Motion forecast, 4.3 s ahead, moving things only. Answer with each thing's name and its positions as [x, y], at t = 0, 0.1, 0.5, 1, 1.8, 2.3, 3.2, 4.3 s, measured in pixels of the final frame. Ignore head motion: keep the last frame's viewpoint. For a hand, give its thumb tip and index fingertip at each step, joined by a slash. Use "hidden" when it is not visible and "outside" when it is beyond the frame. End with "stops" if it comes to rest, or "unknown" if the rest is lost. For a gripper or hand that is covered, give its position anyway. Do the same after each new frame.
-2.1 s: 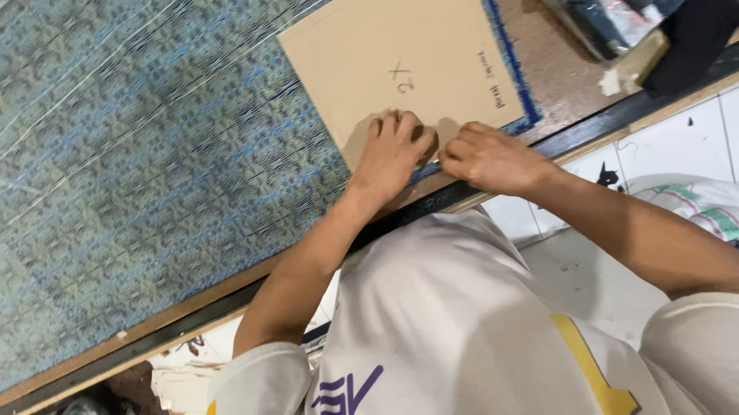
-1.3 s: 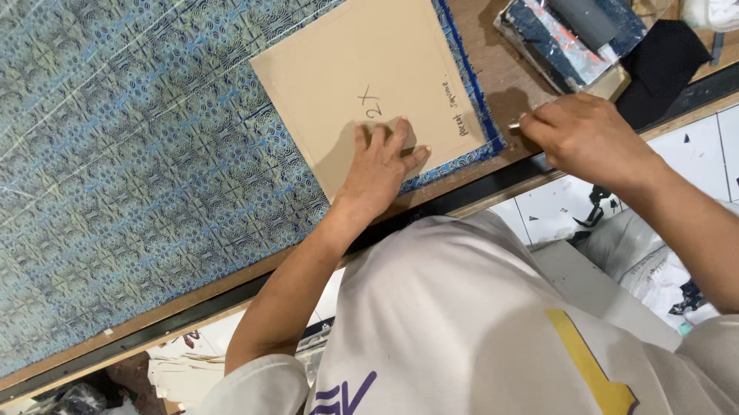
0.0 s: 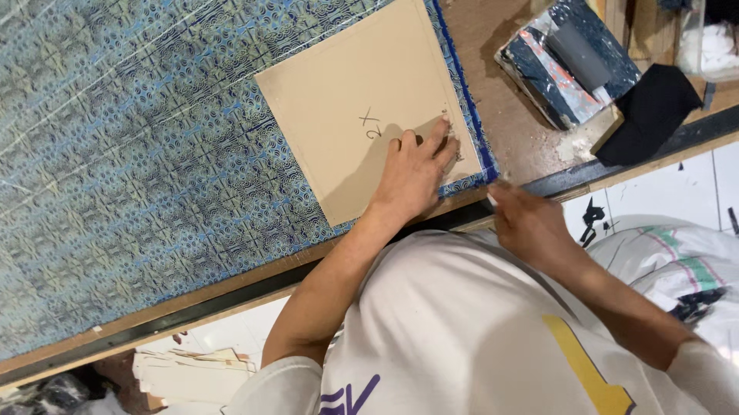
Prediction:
tan cardboard template marked 2X: [367, 113] [367, 113] [375, 120] [262, 151] [242, 186] [238, 178] [250, 171] [260, 168]
white tailor's chalk: [493, 198] [505, 195] [559, 65] hidden hidden hidden hidden hidden
brown tape-wrapped weight: hidden hidden outside outside [370, 123] stops
left hand: [432, 181]/[451, 144] [427, 177]/[439, 144] [347, 178]/[296, 158] [225, 212]/[217, 216] [202, 224]/[193, 211] [203, 209]/[195, 194] [214, 207]/[199, 197] [228, 206]/[192, 192]
right hand: [499, 208]/[491, 187] [510, 202]/[507, 181] [564, 35]/[565, 32] outside [402, 138]/[412, 88] [326, 187]/[304, 145] [336, 180]/[318, 127] [345, 178]/[327, 127]

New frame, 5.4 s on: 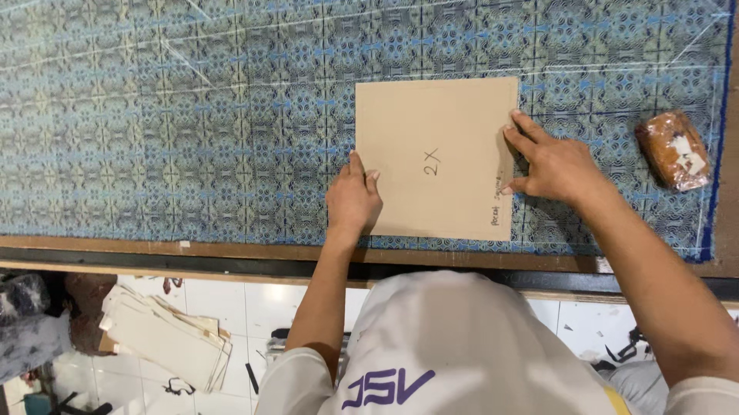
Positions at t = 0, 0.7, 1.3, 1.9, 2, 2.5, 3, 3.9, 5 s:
tan cardboard template marked 2X: [435, 159] [436, 151] [438, 155] [430, 153] [431, 154] [429, 150] [420, 154] [425, 159] [425, 159]
brown tape-wrapped weight: [674, 151] [674, 151] [674, 151] [674, 151] [674, 151] [674, 151] [674, 151] [674, 151] [624, 128]
left hand: [373, 172]/[350, 152] [379, 174]/[352, 146] [378, 172]/[357, 140] [388, 170]/[371, 145] [394, 159]/[374, 141] [414, 145]/[404, 119] [388, 117]/[372, 101] [431, 159]/[428, 136] [451, 181]/[449, 134]
right hand: [509, 194]/[509, 127] [507, 201]/[507, 123] [516, 193]/[505, 116] [508, 193]/[500, 117] [507, 193]/[498, 117] [507, 193]/[499, 120] [500, 200]/[494, 124] [507, 202]/[498, 129] [618, 162]/[633, 108]

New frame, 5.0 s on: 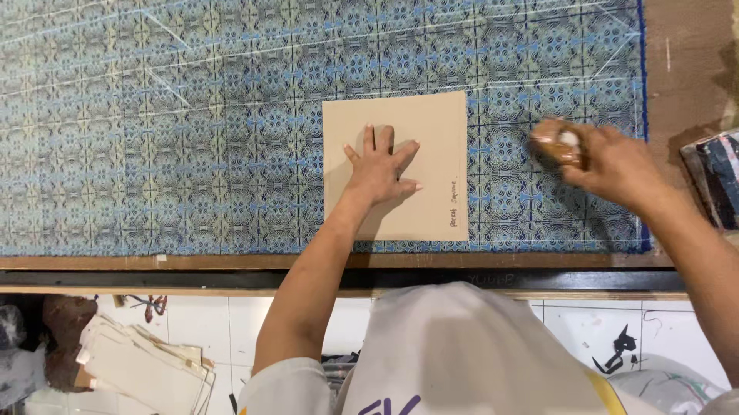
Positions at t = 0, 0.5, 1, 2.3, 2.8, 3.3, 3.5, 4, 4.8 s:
white tailor's chalk: hidden hidden [468, 110] [340, 99] [482, 91] [429, 108] [371, 106] [356, 101] [379, 113]
brown tape-wrapped weight: [562, 143] [463, 176] [448, 158] stops
left hand: [417, 192]/[415, 148] [412, 183]/[402, 145] [368, 141]/[347, 120] [370, 136]/[341, 111] [372, 133]/[343, 113] [388, 143]/[365, 112] [384, 159]/[373, 125] [385, 161]/[376, 117] [363, 138]/[371, 128]
right hand: [565, 175]/[575, 127] [479, 199]/[478, 154] [465, 112]/[458, 101] [356, 120]/[341, 99] [506, 106]/[479, 90] [436, 116]/[440, 108] [373, 110]/[379, 94] [356, 99]/[363, 88] [379, 115]/[387, 102]

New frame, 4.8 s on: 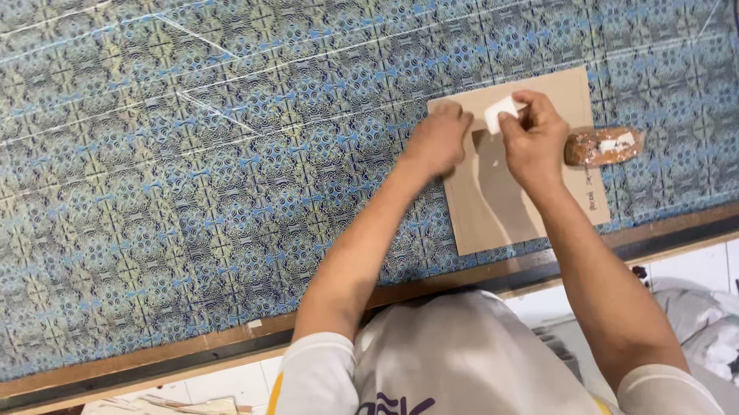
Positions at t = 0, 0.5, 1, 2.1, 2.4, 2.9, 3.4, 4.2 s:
white tailor's chalk: [500, 113] [470, 124] [471, 158] [501, 217] [530, 246] [518, 224] [500, 224] [589, 207]
left hand: [457, 142]/[462, 130] [507, 79]/[490, 96] [487, 99]/[483, 90] [504, 191]/[502, 181] [508, 218]/[514, 170] [508, 213]/[524, 173] [488, 215]/[511, 183] [452, 228]/[476, 203]
right hand: [501, 115]/[509, 100] [475, 125]/[479, 118] [476, 165]/[478, 158] [505, 226]/[506, 217] [533, 250]/[532, 238] [532, 232]/[521, 222] [517, 237]/[514, 229] [610, 214]/[596, 205]

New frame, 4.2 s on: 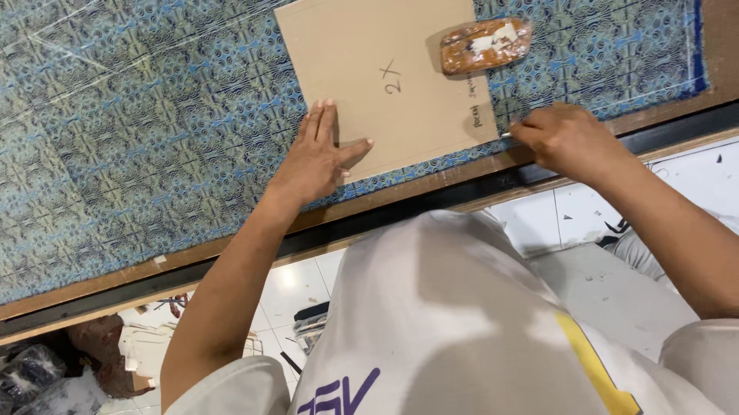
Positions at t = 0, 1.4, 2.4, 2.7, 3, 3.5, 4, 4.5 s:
tan cardboard template marked 2X: [387, 76] [361, 123] [314, 123] [350, 101] [358, 92] [357, 89] stops
brown tape-wrapped weight: [486, 45] [459, 92] [611, 6] stops
left hand: [347, 174]/[371, 143] [304, 170]/[276, 146] [264, 170]/[233, 146] [298, 148]/[269, 125] [306, 139]/[277, 115] stops
right hand: [533, 139]/[514, 130] [461, 125]/[465, 66] [384, 99]/[381, 55] [418, 72]/[420, 22] [428, 65]/[426, 13] [430, 65]/[430, 11] [428, 60]/[427, 3] [429, 63]/[427, 4]

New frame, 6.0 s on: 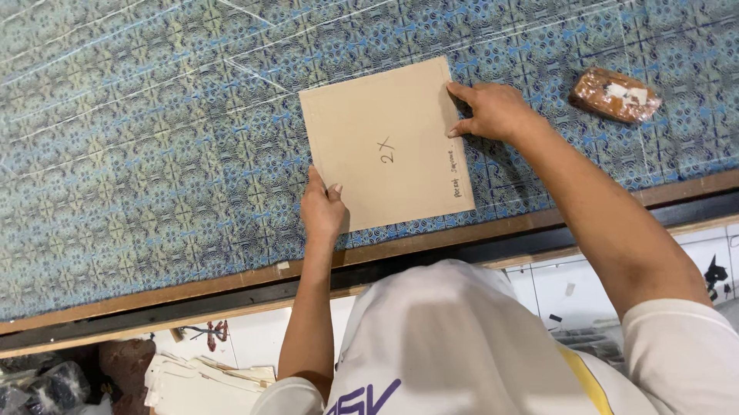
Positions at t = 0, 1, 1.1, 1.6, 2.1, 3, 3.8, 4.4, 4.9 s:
brown tape-wrapped weight: [617, 96] [617, 96] [617, 96] [617, 96] [617, 96] [604, 87] [460, 164] stops
left hand: [337, 185]/[308, 165] [345, 188]/[325, 159] [345, 188]/[324, 160] [344, 194]/[323, 169] [443, 205]/[437, 165] [442, 212]/[438, 166] [405, 184]/[397, 157] [354, 147]/[341, 124] [353, 152]/[346, 120]
right hand: [451, 138]/[451, 83] [458, 136]/[459, 82] [456, 136]/[457, 81] [453, 138]/[453, 84] [452, 139]/[452, 86] [589, 121]/[615, 71] [444, 133]/[441, 108] [460, 136]/[454, 112] [447, 136]/[449, 112]

